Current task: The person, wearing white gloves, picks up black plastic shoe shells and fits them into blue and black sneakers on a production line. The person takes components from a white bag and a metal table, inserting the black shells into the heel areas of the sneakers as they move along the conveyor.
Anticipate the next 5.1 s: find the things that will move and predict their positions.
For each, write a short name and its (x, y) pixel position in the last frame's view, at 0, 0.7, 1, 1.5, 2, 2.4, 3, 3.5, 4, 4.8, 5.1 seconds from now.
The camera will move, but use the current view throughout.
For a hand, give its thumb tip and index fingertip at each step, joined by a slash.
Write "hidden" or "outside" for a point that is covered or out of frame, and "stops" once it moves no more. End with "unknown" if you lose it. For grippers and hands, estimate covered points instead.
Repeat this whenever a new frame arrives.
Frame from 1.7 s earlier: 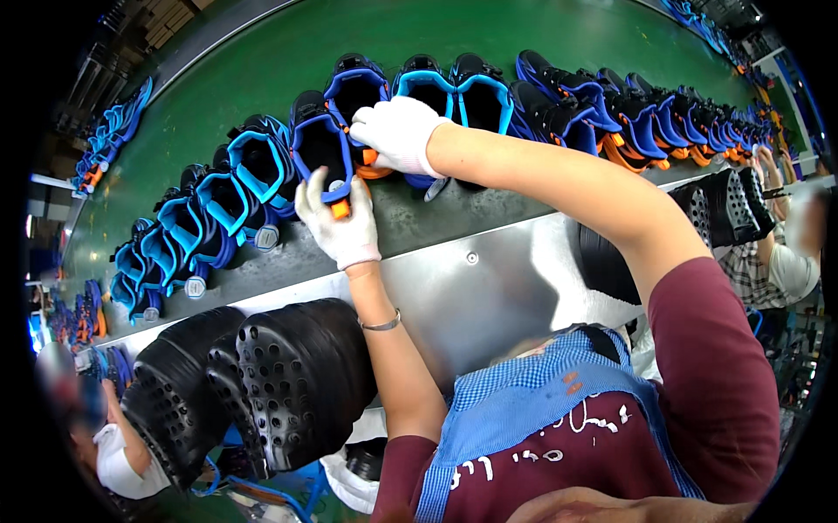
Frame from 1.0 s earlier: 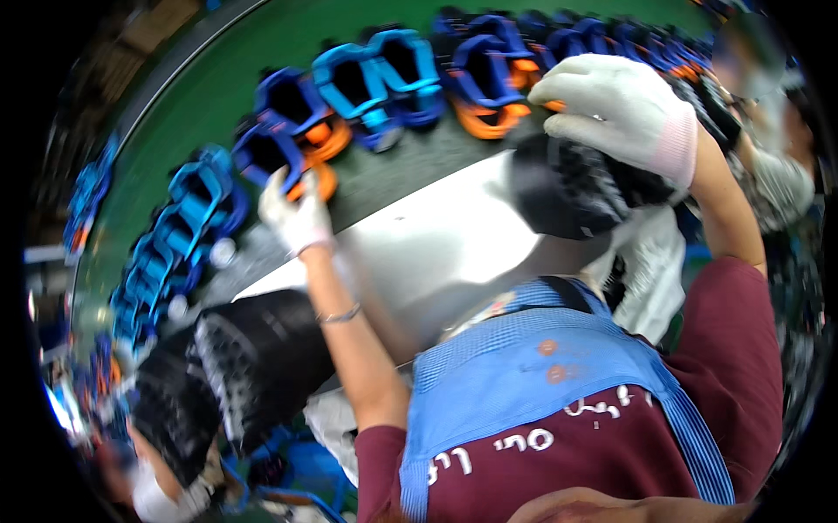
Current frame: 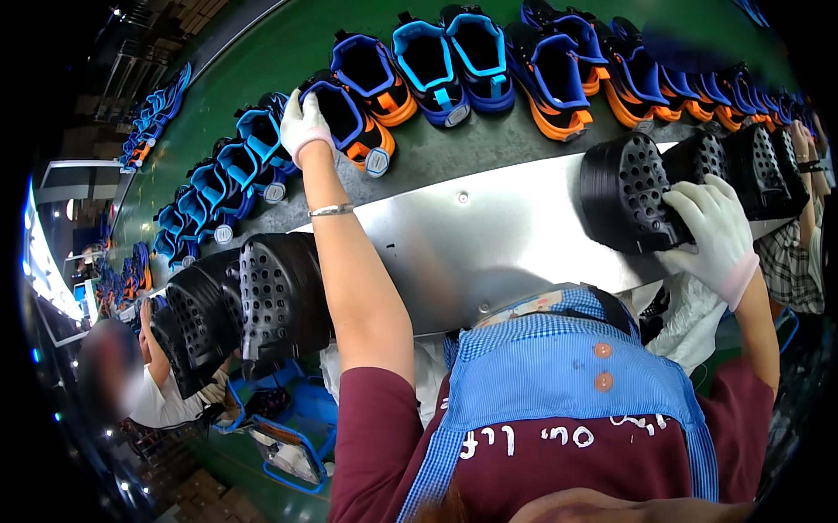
black sneaker with blue lining, orange heel and tag: (343, 120) (319, 118) (319, 118) (321, 108) (325, 112) (323, 116) (302, 122) stops
black sneaker with blue lining and orange heel: (371, 78) (371, 78) (371, 78) (371, 78) (371, 78) (371, 78) (371, 78) (360, 76) (379, 98) (362, 103) (362, 103)
black perforated plastic shoe shell: (647, 190) (530, 161) (382, 174) (344, 122) hidden hidden hidden hidden hidden hidden hidden
black perforated plastic shoe shell: (708, 160) (708, 160) (708, 160) (708, 160) (708, 160) (708, 160) (708, 160) (743, 186) (748, 191) (511, 171) (452, 143)
left hand: (311, 92)/(297, 91) (388, 108)/(407, 71) (328, 156)/(340, 123) (367, 146)/(343, 137) (378, 143)/(348, 134) (378, 145)/(351, 140) (378, 142)/(336, 142) (369, 101)/(355, 94) (374, 127)/(347, 114) (492, 165)/(532, 120) (414, 134)/(437, 112)
right hand: (677, 255)/(677, 207) (616, 234)/(595, 159) (430, 203)/(417, 143) (360, 118)/(387, 95) (352, 114)/(348, 110) (356, 132)/(344, 114) (691, 85)/(688, 58) (738, 237)/(752, 206) (743, 236)/(762, 207) (561, 196)/(544, 152) (525, 181)/(521, 131)

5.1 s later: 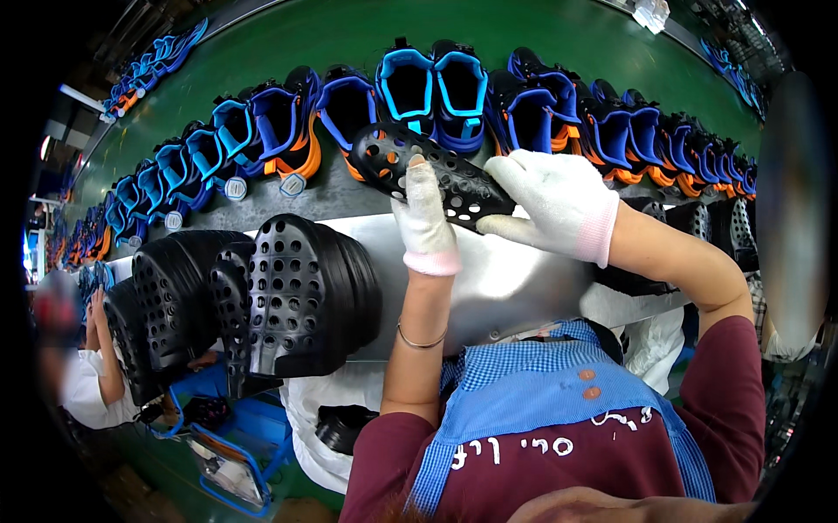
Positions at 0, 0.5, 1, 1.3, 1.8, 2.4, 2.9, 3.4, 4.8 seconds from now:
black sneaker with cyan lining and tag: (406, 89) (406, 89) (406, 89) (406, 89) (406, 89) (398, 90) (422, 102) (427, 124) (420, 111)
black sneaker with cyan lining: (460, 94) (460, 94) (460, 94) (460, 94) (460, 94) (457, 95) (488, 119) (490, 111) (490, 111)
black perforated plastic shoe shell: (432, 177) (374, 132) hidden hidden hidden hidden hidden hidden hidden
black perforated plastic shoe shell: (638, 246) (638, 246) hidden hidden hidden hidden hidden (686, 253) (568, 207)
left hand: (396, 162)/(419, 144) (365, 157)/(340, 147) (385, 155)/(349, 147) (389, 153)/(352, 143) (387, 163)/(352, 157) (427, 130)/(396, 114) (456, 103)/(423, 110) (455, 156)/(435, 156) (580, 169)/(581, 145)
right hand: (494, 223)/(498, 176) (419, 145)/(448, 133) (356, 130)/(368, 125) (343, 113)/(349, 114) (347, 116)/(353, 112) (467, 141)/(487, 135) (509, 166)/(518, 153) (694, 226)/(695, 204) (644, 257)/(634, 193)

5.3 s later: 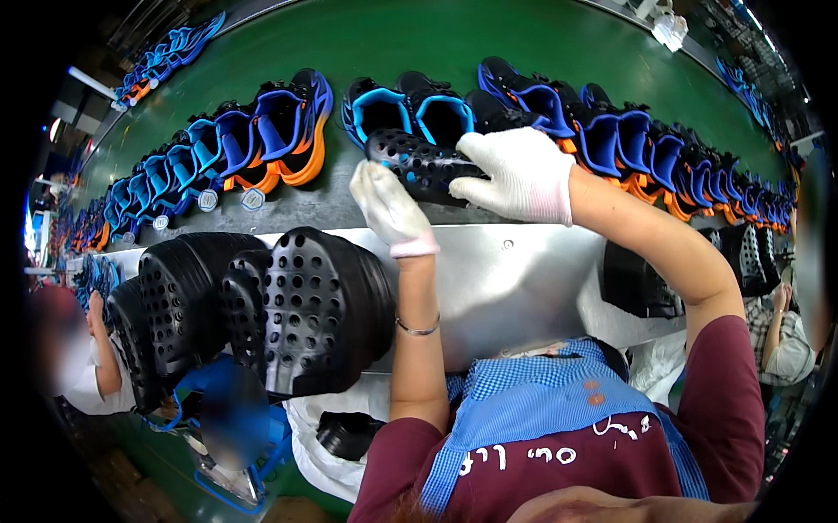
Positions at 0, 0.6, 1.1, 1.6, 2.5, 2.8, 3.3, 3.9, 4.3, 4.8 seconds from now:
black sneaker with cyan lining and tag: (377, 118) (368, 127) (371, 124) (356, 120) stops
black sneaker with cyan lining: (440, 115) (440, 115) (440, 115) (440, 115) (440, 115) (440, 115) (440, 115) (440, 115) (430, 120) (421, 116)
black perforated plastic shoe shell: hidden hidden hidden hidden (720, 272) (743, 269) (596, 234) (490, 173) (473, 133) hidden
left hand: (379, 169)/(379, 157) (419, 175)/(391, 161) (417, 167)/(386, 155) (417, 167)/(391, 156) (468, 181)/(431, 155) (539, 180)/(496, 138) (607, 244)/(593, 187) (474, 162)/(481, 159) (466, 168)/(435, 152) (468, 172)/(433, 157)
right hand: (460, 187)/(476, 162) (403, 150)/(400, 144) (397, 134)/(390, 128) (625, 141)/(620, 123) (713, 312)/(727, 289) (729, 312)/(751, 282) (633, 292)/(636, 230) (531, 197)/(551, 188) (508, 142)/(529, 137) (431, 145)/(438, 142)

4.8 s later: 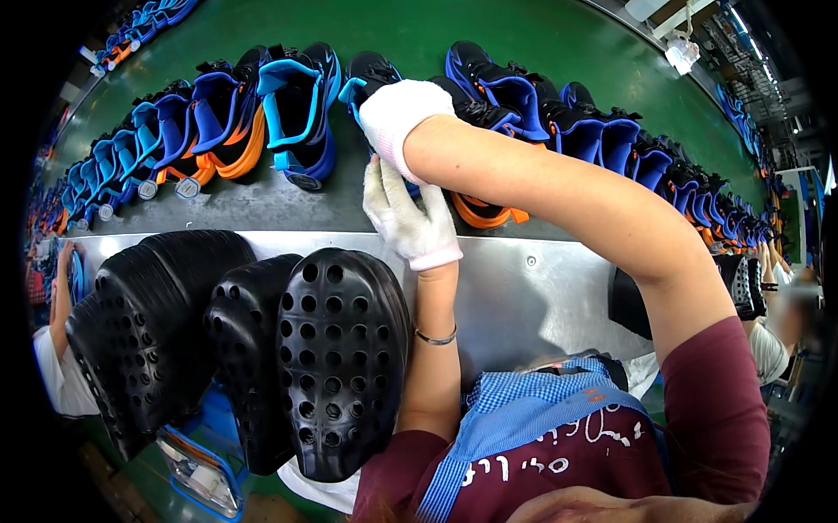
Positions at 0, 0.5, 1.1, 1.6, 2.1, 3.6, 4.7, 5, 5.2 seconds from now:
black sneaker with blue lining, orange heel and tag: (478, 163) (478, 163) (478, 163) (478, 138) (534, 128) (632, 180) (497, 140) (492, 133) (496, 145)
black sneaker with blue lining and orange heel: (500, 92) (500, 92) (500, 92) (494, 94) (555, 135) (547, 122) stops
black perforated plastic shoe shell: (672, 300) (672, 300) (672, 300) (672, 300) (672, 300) (649, 273) (518, 138) (504, 150) (496, 157)
left hand: (426, 174)/(387, 155) (420, 173)/(386, 153) (432, 173)/(393, 156) (503, 187)/(471, 155) (559, 161)/(525, 150) (664, 244)/(652, 203) (463, 92)/(453, 94) (474, 109)/(460, 101) (477, 119)/(457, 106)
right hand: (386, 142)/(395, 138) (392, 133)/(390, 127) (389, 112)/(386, 103) (519, 160)/(521, 135) (577, 192)/(583, 175) (683, 326)/(686, 261) (552, 135)/(568, 128) (505, 147)/(502, 143) (492, 132)/(504, 131)

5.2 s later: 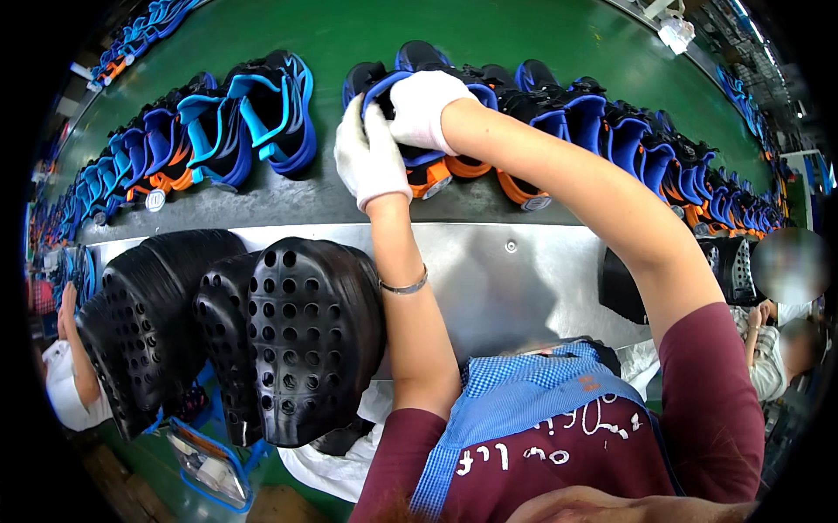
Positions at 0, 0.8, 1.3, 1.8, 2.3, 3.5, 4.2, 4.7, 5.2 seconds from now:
black sneaker with blue lining, orange heel and tag: (397, 131) (417, 107) (397, 107) (397, 107) (397, 107) (402, 104) (392, 109) (402, 100) (374, 105)
black perforated plastic shoe shell: (409, 141) (673, 286) (694, 280) stops
black perforated plastic shoe shell: hidden (740, 273) (740, 273) (736, 272) (703, 250) (412, 101) hidden hidden hidden
left hand: (374, 109)/(361, 100) (413, 118)/(384, 93) (372, 135)/(355, 129) (384, 133)/(367, 118) (607, 173)/(599, 137) (450, 157)/(421, 137) (451, 158)/(420, 138) (442, 151)/(428, 150) (466, 147)/(409, 135)
right hand: (385, 120)/(408, 116) (689, 314)/(702, 311) (741, 305)/(749, 295) (740, 303)/(750, 293) (725, 303)/(741, 277) (429, 105)/(450, 96) (420, 126)/(410, 107) (612, 143)/(608, 135) (763, 296)/(770, 291)

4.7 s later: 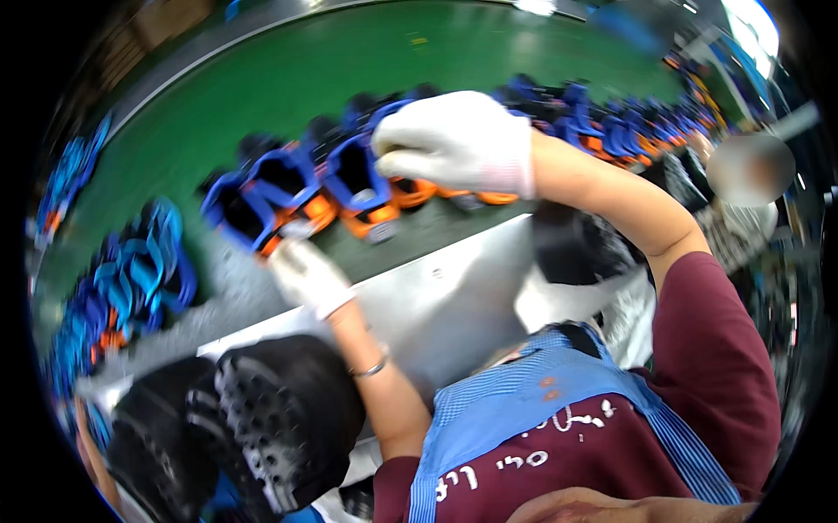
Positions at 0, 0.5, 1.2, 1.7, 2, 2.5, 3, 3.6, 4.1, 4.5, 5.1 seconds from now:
black sneaker with blue lining, orange heel and tag: (244, 213) (220, 232) stops
black sneaker with blue lining and orange heel: (288, 183) (288, 183) (288, 183) (288, 183) (288, 183) (265, 189) (264, 205) (268, 201) (276, 190) (277, 203) (277, 203)
black sneaker with blue lining, orange heel and tag: (354, 180) (354, 180) (354, 180) (354, 180) (354, 180) (354, 180) (354, 180) (354, 180) (354, 180) (334, 177) (375, 187)
black sneaker with blue lining and orange heel: (395, 145) (395, 145) (395, 145) (395, 145) (395, 145) (395, 145) (395, 145) (395, 145) (395, 145) (383, 150) (412, 150)
black perforated plastic shoe shell: hidden (702, 172) (714, 161) (484, 227) (369, 242) (313, 195) hidden hidden hidden hidden hidden
left hand: (288, 244)/(282, 246) (301, 232)/(254, 244) (342, 223)/(301, 213) (497, 248)/(454, 169) (352, 246)/(346, 211) (310, 212)/(282, 207) (323, 226)/(294, 223) (326, 227)/(297, 225) (331, 220)/(307, 223) (370, 202)/(341, 201) (408, 211)/(367, 200)
right hand: (387, 166)/(394, 155) (716, 194)/(721, 183) (719, 186)/(729, 174) (550, 254)/(541, 205) (438, 255)/(443, 217) (343, 183)/(362, 163) (293, 213)/(295, 197) (276, 203)/(278, 196) (277, 197)/(277, 186) (420, 190)/(416, 170) (638, 151)/(632, 132)

